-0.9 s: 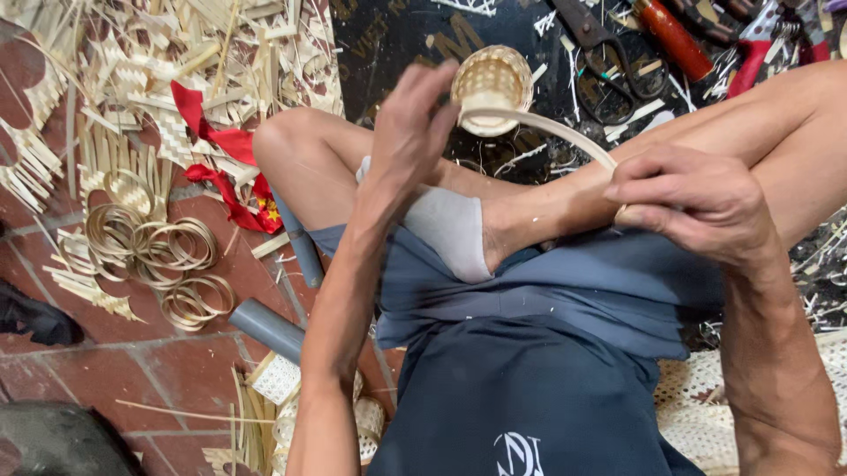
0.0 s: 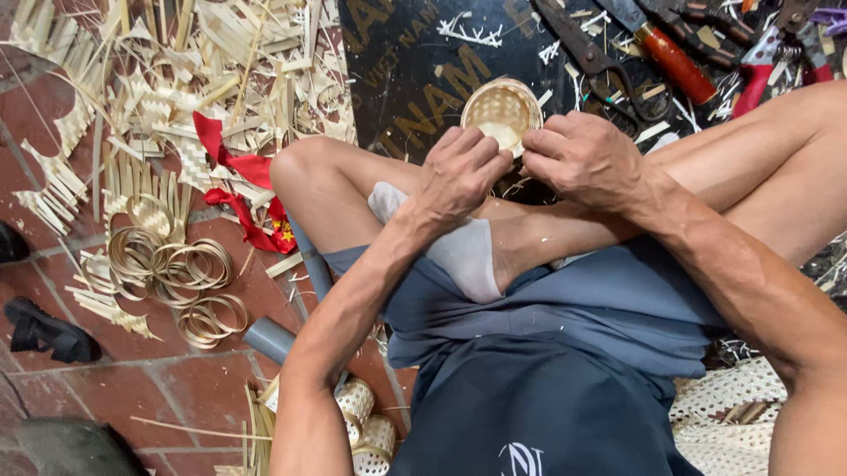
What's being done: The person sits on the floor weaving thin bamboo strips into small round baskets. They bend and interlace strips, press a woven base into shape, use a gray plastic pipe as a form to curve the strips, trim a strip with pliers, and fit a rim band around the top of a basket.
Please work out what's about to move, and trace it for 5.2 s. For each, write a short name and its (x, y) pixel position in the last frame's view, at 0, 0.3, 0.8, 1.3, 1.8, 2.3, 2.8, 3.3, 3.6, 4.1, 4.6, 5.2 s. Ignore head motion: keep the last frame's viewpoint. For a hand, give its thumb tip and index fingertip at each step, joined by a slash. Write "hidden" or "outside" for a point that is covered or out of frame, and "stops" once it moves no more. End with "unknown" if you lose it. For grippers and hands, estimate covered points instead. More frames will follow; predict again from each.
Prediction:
small round woven bamboo basket: (503, 115) (500, 115) (498, 120) (496, 120) (497, 118) (497, 118) (484, 148) (443, 236) (456, 258) (460, 260) (474, 269) (473, 264)
left hand: (499, 169)/(506, 155) (505, 156)/(499, 152) (498, 169)/(496, 160) (490, 164)/(481, 160) (490, 166)/(480, 150) (492, 168)/(485, 157) (467, 214)/(470, 199) (436, 305)/(443, 281) (437, 298)/(449, 287) (435, 293)/(442, 280) (458, 334)/(469, 313) (462, 328)/(473, 307)
right hand: (539, 169)/(534, 155) (540, 172)/(530, 158) (534, 173)/(526, 157) (519, 183)/(512, 167) (504, 164)/(517, 159) (503, 156)/(516, 146) (526, 192)/(508, 176) (489, 283)/(473, 266) (445, 231)/(434, 210) (471, 234)/(448, 210) (555, 295)/(547, 282) (520, 292)/(503, 270)

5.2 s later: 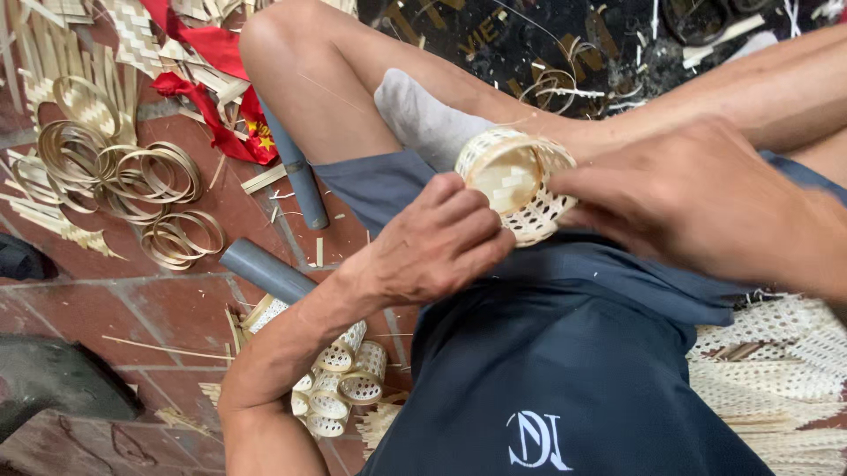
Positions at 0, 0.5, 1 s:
small round woven bamboo basket: (516, 185) (511, 157) (498, 168)
left hand: (491, 263)/(509, 239) (502, 236)/(515, 212) (475, 233)/(487, 213)
right hand: (569, 224)/(549, 196) (552, 186)/(555, 167) (545, 220)/(519, 206)

